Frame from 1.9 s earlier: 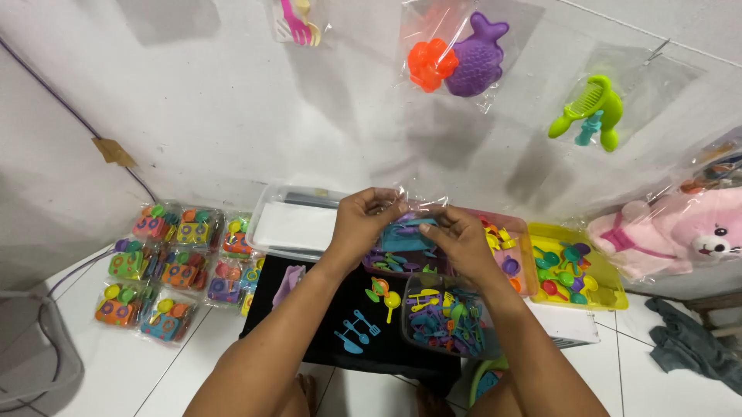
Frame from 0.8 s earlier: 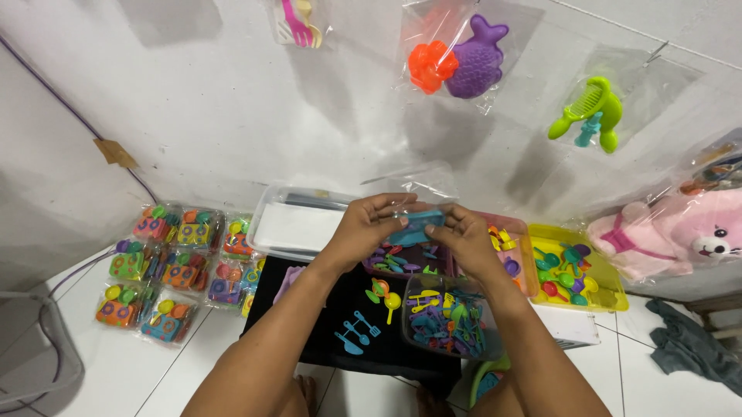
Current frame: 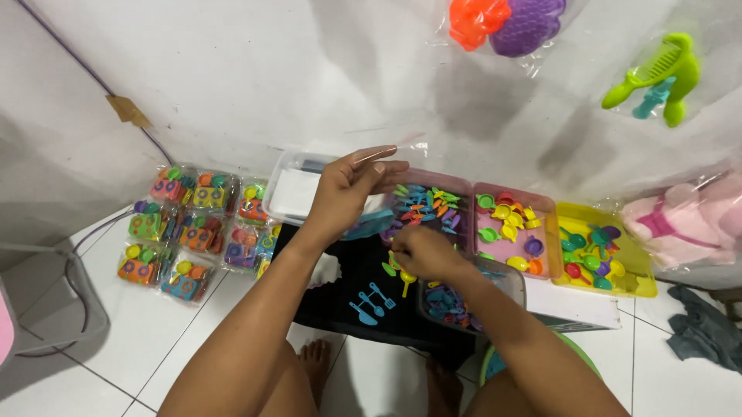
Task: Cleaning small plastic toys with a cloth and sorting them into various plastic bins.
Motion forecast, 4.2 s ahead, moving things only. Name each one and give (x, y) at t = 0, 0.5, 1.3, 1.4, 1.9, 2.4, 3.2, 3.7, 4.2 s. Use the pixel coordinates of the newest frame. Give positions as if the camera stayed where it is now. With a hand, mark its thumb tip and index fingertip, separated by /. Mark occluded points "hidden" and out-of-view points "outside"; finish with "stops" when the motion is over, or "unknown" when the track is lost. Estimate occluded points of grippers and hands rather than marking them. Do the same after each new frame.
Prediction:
clear plastic bag with blue toy tray: (377, 199) (370, 203) (377, 203) (377, 210) (401, 230) (417, 228) (419, 233) (426, 225) (415, 211)
small green toy vegetable pair: (391, 266) (396, 255) (404, 236) (416, 222) (473, 212) (491, 191) (461, 211) (453, 205) (433, 169)
left hand: (380, 165)/(393, 147) (369, 162)/(385, 150) (363, 151)/(385, 143) (370, 158)/(393, 153) (423, 203)/(436, 196) (429, 206)/(441, 192) (436, 201)/(449, 202) (427, 186)/(443, 186) (394, 153)/(418, 137)
right hand: (397, 259)/(396, 251) (383, 263)/(381, 265) (407, 232)/(403, 218) (422, 217)/(419, 206) (468, 198)/(466, 195) (493, 190)/(499, 172) (460, 209)/(461, 190) (456, 206)/(478, 156) (420, 229)/(416, 221)

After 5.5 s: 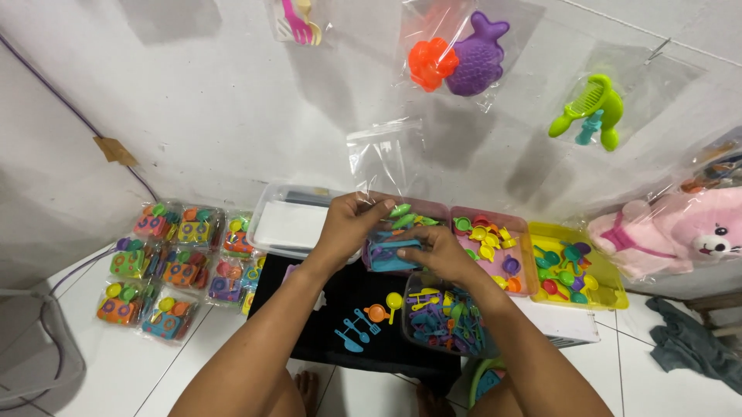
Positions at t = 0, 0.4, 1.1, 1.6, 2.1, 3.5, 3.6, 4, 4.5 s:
clear plastic bag with blue toy tray: (391, 208) (394, 205) (394, 203) (396, 204) (399, 202) (401, 202) (405, 202) (405, 210) (410, 219)
small green toy vegetable pair: (402, 215) (404, 221) (404, 227) (407, 218) (407, 213) (405, 225) (410, 227) (402, 235) (399, 247)
left hand: (391, 203)/(391, 197) (398, 209)/(397, 203) (393, 205)/(395, 195) (401, 215)/(397, 202) (403, 224)/(398, 199) (404, 217)/(403, 203) (402, 222)/(398, 214) (402, 218)/(401, 213) (404, 217)/(409, 210)
right hand: (401, 254)/(398, 241) (394, 250)/(394, 236) (402, 247)/(403, 231) (403, 242)/(407, 220) (407, 235)/(412, 219) (412, 237)/(413, 218) (415, 237)/(416, 217) (410, 233)/(412, 212) (402, 243)/(410, 221)

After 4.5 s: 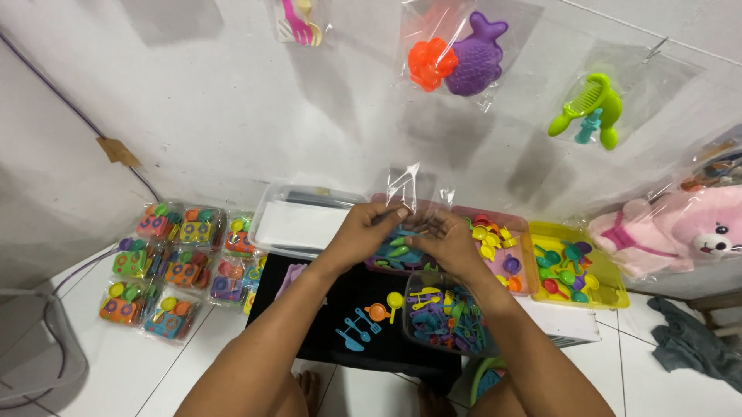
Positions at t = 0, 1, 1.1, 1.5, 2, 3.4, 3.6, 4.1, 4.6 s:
clear plastic bag with blue toy tray: (409, 218) (374, 236) (365, 234) (362, 211) (362, 207) (393, 248) (391, 254) stops
small green toy vegetable pair: (399, 246) (360, 260) (352, 261) (345, 246) (342, 249) (377, 274) (370, 281) (385, 272) (376, 280)
blue toy utensil set: (357, 329) (357, 329) (357, 329) (349, 334) (353, 327) (452, 193) (449, 192) (433, 203) (428, 213)
left hand: (404, 215)/(409, 209) (373, 206)/(382, 199) (363, 198)/(372, 191) (356, 195)/(364, 187) (353, 195)/(362, 188) (392, 227)/(402, 222) stops
right hand: (402, 242)/(410, 220) (400, 253)/(399, 240) (396, 273)/(392, 266) (356, 323)/(344, 312) (356, 309)/(351, 312) (475, 207)/(474, 190) (471, 206)/(472, 192) (456, 215)/(455, 204) (453, 221)/(451, 213)

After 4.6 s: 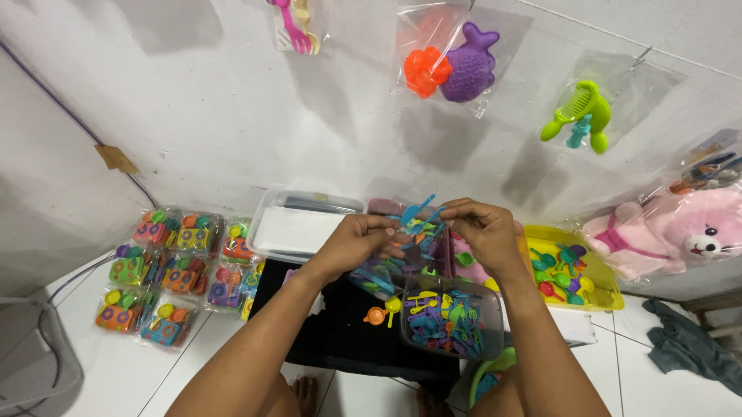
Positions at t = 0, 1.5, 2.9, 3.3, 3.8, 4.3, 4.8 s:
blue toy utensil set: (422, 217) (435, 206) (425, 223) (417, 234) (419, 229) (421, 230) (434, 212)
right hand: (447, 225)/(445, 218) (458, 217)/(455, 207) (446, 230)/(445, 220) (437, 237)/(433, 231) (434, 227)/(438, 203) (432, 224)/(434, 223) (451, 207)/(451, 209)

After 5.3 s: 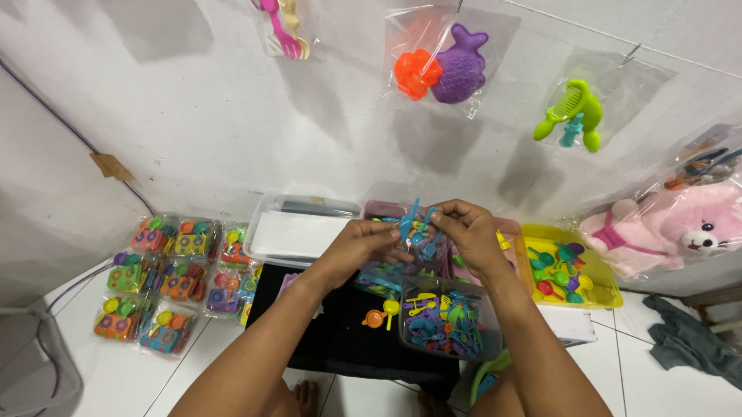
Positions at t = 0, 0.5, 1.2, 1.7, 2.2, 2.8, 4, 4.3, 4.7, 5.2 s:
clear plastic bag with blue toy tray: (397, 255) (400, 255) (402, 258) (400, 258) (395, 256) (406, 244) (415, 234) (416, 234) (416, 232) (397, 201)
small green toy vegetable pair: (378, 286) (380, 287) (386, 285) (380, 291) (381, 288) (391, 281) (401, 277) (403, 276) (405, 276) (405, 248)
blue toy utensil set: (419, 225) (415, 231) (427, 214) (421, 226) (407, 241) (425, 220) (419, 219) (417, 219) (418, 226) (400, 198)
left hand: (394, 235)/(405, 232) (407, 248)/(410, 231) (399, 257)/(411, 228) (396, 250)/(406, 225) (390, 223)/(399, 220) (393, 266)/(408, 253) (399, 255)/(415, 236) (401, 255)/(414, 245) (403, 255)/(417, 241) (398, 228)/(402, 204)
right hand: (433, 216)/(433, 215) (424, 223)/(427, 224) (444, 206)/(443, 206) (435, 218)/(437, 219) (421, 227)/(416, 232) (434, 221)/(440, 203) (454, 199)/(452, 197) (444, 209)/(444, 206) (439, 215)/(440, 208) (418, 245)/(418, 231)

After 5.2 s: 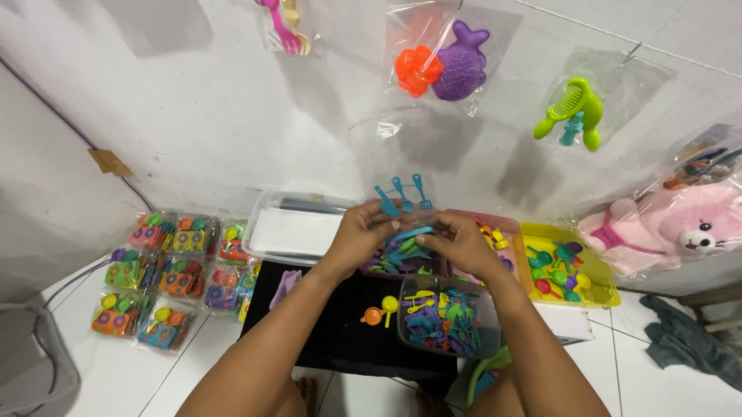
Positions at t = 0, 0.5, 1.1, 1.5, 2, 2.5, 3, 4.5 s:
clear plastic bag with blue toy tray: (400, 199) (395, 199) (389, 197) (395, 196) (400, 192) (398, 183) stops
small green toy vegetable pair: (407, 246) (403, 249) (404, 248) (410, 243) (419, 237) (421, 223) stops
blue toy utensil set: (402, 196) (404, 211) (394, 213) (399, 204) (406, 199) (400, 192) stops
left hand: (400, 226)/(405, 202) (390, 198)/(398, 197) (400, 217)/(397, 205) (396, 227)/(391, 205) (402, 231)/(393, 217) (402, 225)/(392, 216) (399, 221)/(393, 214) (400, 228)/(395, 217)
right hand: (419, 243)/(420, 229) (412, 243)/(412, 228) (410, 240)/(413, 227) (415, 233)/(418, 219) (424, 223)/(422, 213) (405, 234)/(432, 190) (407, 232)/(428, 190) (413, 230)/(432, 194)

